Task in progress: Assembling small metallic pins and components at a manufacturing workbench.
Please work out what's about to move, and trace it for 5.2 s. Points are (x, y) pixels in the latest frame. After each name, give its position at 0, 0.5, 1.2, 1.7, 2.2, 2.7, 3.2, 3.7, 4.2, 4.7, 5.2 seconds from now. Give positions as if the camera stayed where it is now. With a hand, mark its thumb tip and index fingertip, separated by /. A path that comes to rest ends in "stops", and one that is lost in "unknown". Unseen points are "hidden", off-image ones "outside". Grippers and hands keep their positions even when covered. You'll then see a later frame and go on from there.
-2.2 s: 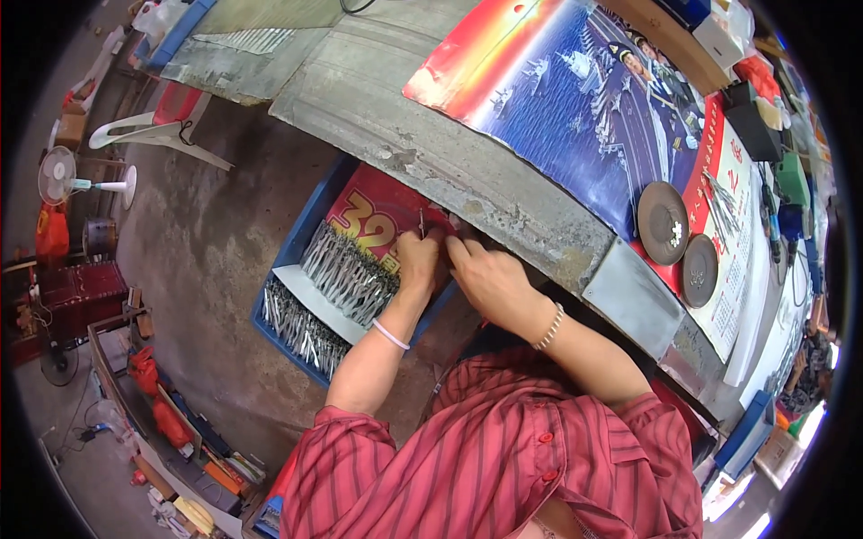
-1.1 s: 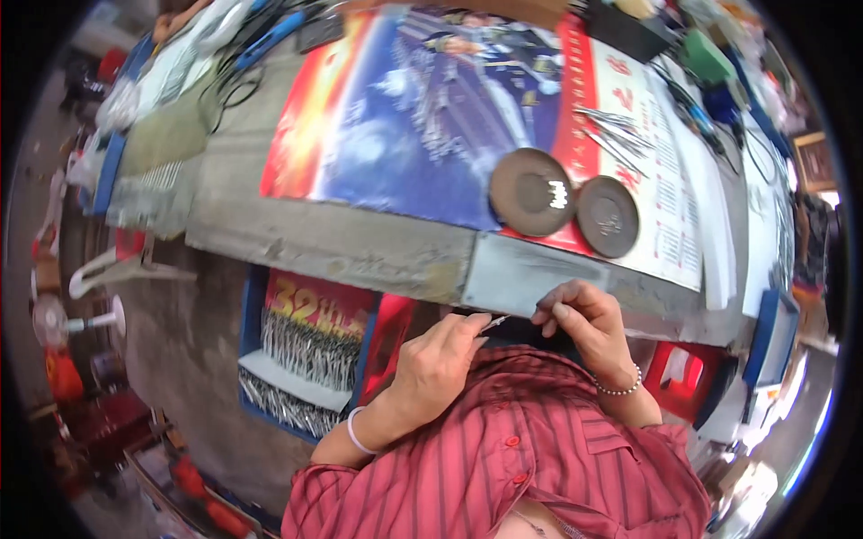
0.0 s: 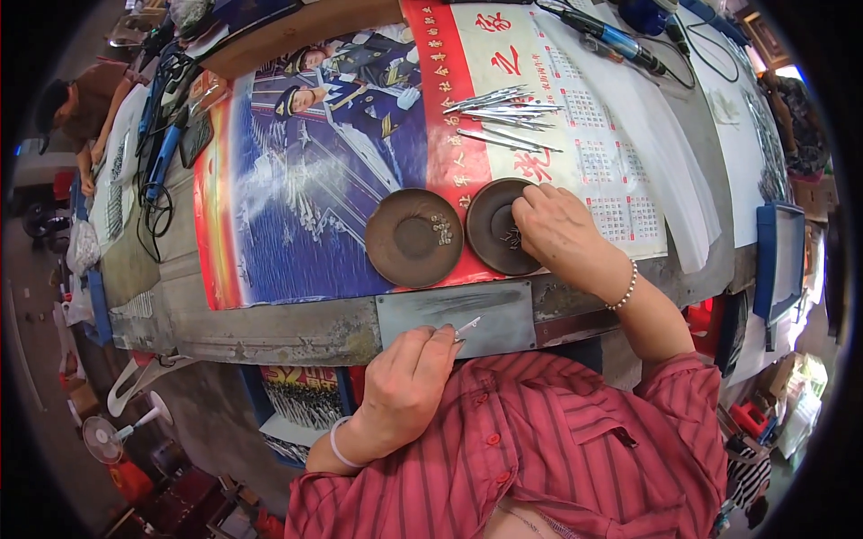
slim silver metal pin: (465, 329) (469, 320) (495, 351) (491, 351) (479, 352) (427, 328) (418, 316) (441, 311) (444, 324) (466, 319) (459, 333)
left hand: (451, 349)/(449, 330) (456, 337)/(461, 317) (473, 367)/(482, 350) unknown
right hand: (528, 227)/(532, 222) (534, 239)/(538, 228) (503, 339)/(502, 332) (494, 343)/(495, 337) (491, 357)/(502, 346) (464, 273)/(455, 245) (471, 289)/(470, 280) (447, 328)/(453, 317) (447, 337)/(457, 322) (450, 331)/(469, 328) (472, 285)/(516, 227)

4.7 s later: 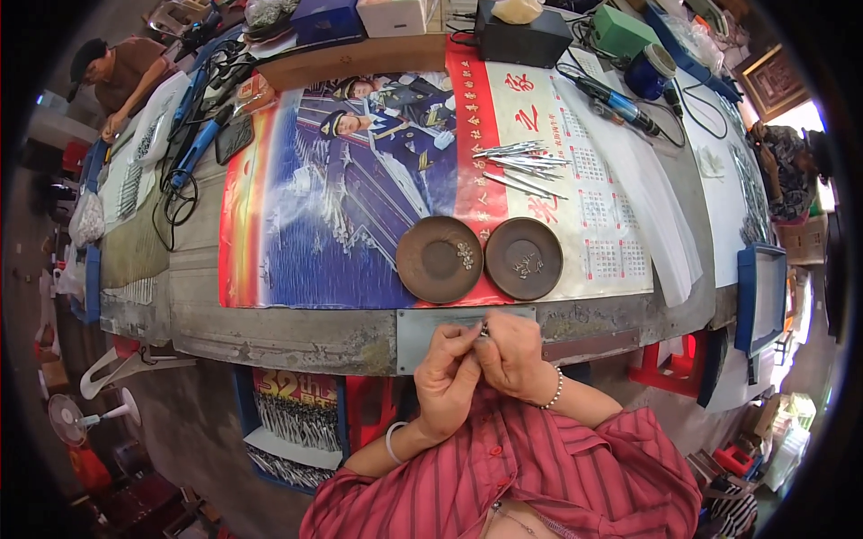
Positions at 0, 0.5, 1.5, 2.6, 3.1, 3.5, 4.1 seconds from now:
slim silver metal pin: (483, 331) (475, 344) (510, 326) (495, 337) (493, 350) (483, 347) (481, 350)
left hand: (477, 355)/(478, 333) (470, 361)/(467, 342) (493, 339)/(508, 325) (484, 346)/(498, 330) (483, 366)/(485, 342) (474, 362)/(473, 340) (473, 367)/(472, 346)
right hand: (470, 340)/(485, 340) (489, 303)/(530, 255) (578, 326)/(582, 325) (534, 349)/(542, 340) (485, 355)/(500, 349) (482, 346)/(494, 344) (481, 354)/(490, 350)

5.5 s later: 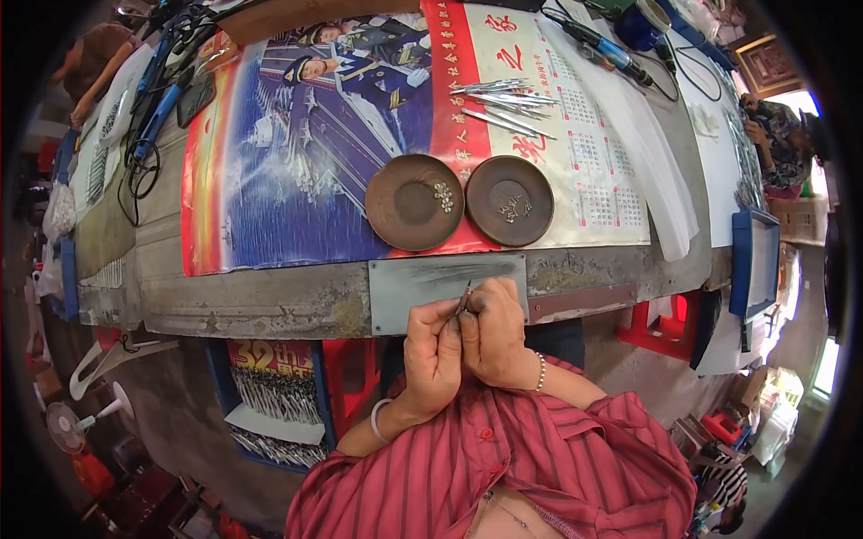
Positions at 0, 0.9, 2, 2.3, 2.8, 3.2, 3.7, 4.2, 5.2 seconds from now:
slim silver metal pin: (461, 303) (460, 317) (256, 362) (267, 408) hidden hidden hidden hidden hidden
slim silver metal pin: (488, 120) (488, 120) (488, 120) (488, 120) (488, 120) (488, 120) (498, 128) (425, 274) (471, 288)
left hand: (456, 325)/(453, 303) (464, 336)/(456, 291) (264, 372)/(259, 362) (270, 401)/(265, 395) (263, 398)/(256, 387) (422, 219)/(434, 200) (477, 126)/(478, 118) (413, 284)/(417, 264) (461, 302)/(465, 286)
right hand: (455, 316)/(467, 308) (460, 313)/(467, 304) (417, 337)/(429, 328) (388, 369)/(395, 359) (428, 345)/(427, 338) (577, 277)/(578, 270) (565, 281)/(573, 275) (544, 218)/(548, 210) (530, 195)/(534, 189)

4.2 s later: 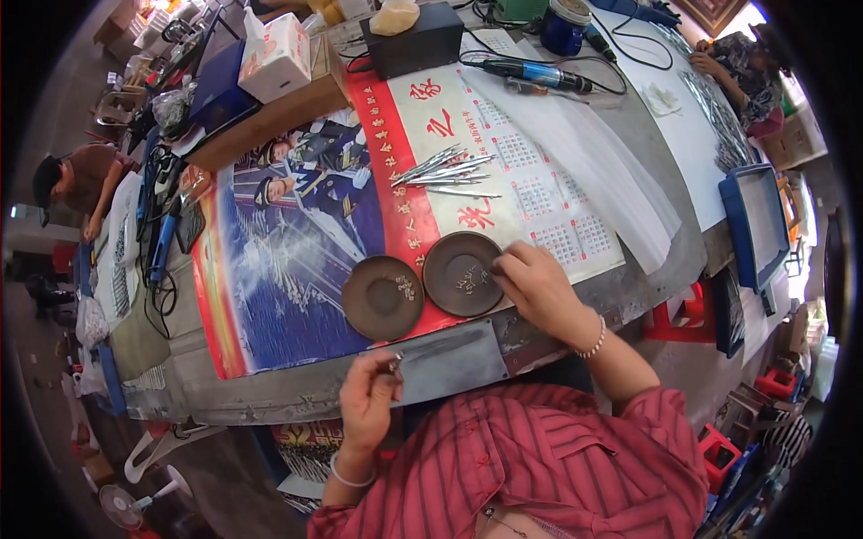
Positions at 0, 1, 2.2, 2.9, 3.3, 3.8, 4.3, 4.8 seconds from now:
slim silver metal pin: (395, 364) (438, 365) (456, 386) (444, 387) (425, 384) (396, 387) (393, 382) (383, 366)
left hand: (389, 372)/(391, 355) (433, 378)/(436, 363) (444, 393)/(444, 388) (436, 400)/(435, 386) (419, 393)/(418, 380) (396, 393)/(393, 383) (393, 387)/(390, 377) (385, 374)/(380, 357)
right hand: (503, 281)/(504, 273) (484, 263)/(487, 256) (458, 381)/(464, 371) (459, 393)/(462, 384) (449, 338)/(454, 325) (413, 289)/(414, 286) (412, 287)/(410, 282) (399, 351)/(388, 342)

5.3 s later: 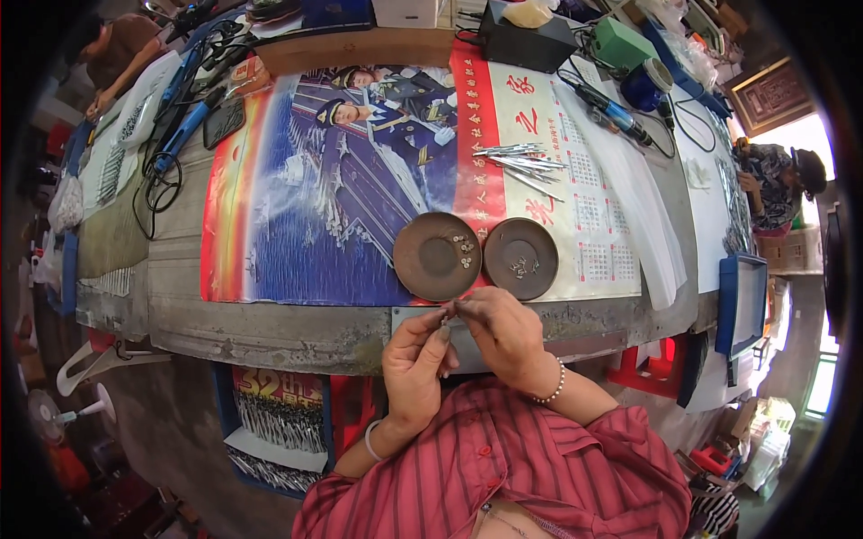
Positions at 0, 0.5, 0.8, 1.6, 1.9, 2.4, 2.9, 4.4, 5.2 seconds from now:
slim silver metal pin: (445, 321) (456, 324) (463, 333) (474, 344) (481, 346) (475, 342) (466, 355) (484, 322) (494, 350)
left hand: (441, 331)/(440, 311) (450, 343)/(451, 318) (461, 353)/(457, 328) (470, 365)/(467, 347) (476, 365)/(477, 350) (469, 367)/(472, 347) (456, 369)/(454, 352) (463, 339)/(479, 323) (480, 366)/(491, 341)
right hand: (466, 318)/(467, 309) (462, 333)/(470, 321) (468, 338)/(480, 329) (469, 352)/(483, 338) (469, 352)/(485, 341) (531, 282)/(533, 276) (458, 356)/(497, 308) (561, 327)/(563, 328) (493, 365)/(501, 353)

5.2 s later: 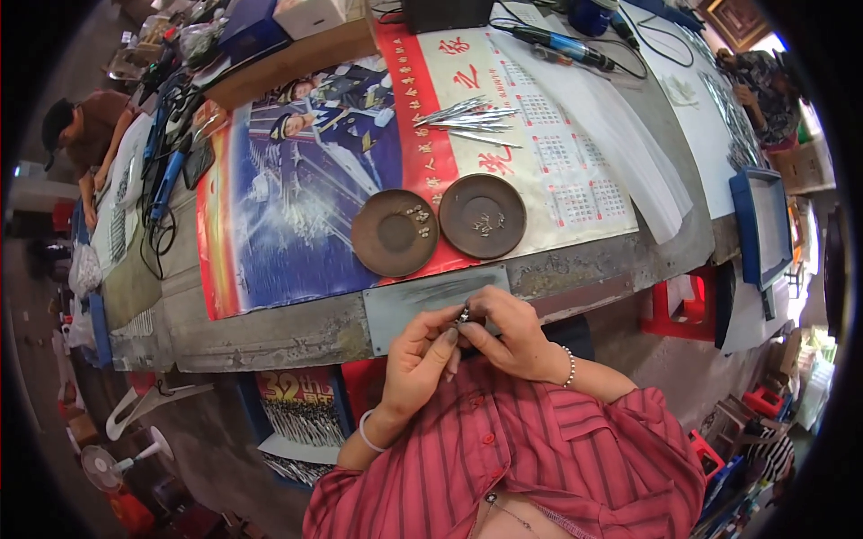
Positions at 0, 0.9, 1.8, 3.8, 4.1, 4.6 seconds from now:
slim silver metal pin: (462, 317) (431, 325) (438, 328) (436, 342) (313, 393) hidden
left hand: (450, 335)/(457, 307) (431, 342)/(420, 318) (433, 347)/(426, 326) (429, 358)/(424, 332) (319, 401)/(310, 388) (270, 415)/(263, 405)
right hand: (464, 332)/(471, 319) (419, 327)/(436, 318) (435, 331)/(442, 322) (436, 338)/(447, 338) (408, 342)/(415, 339) (456, 330)/(457, 321)

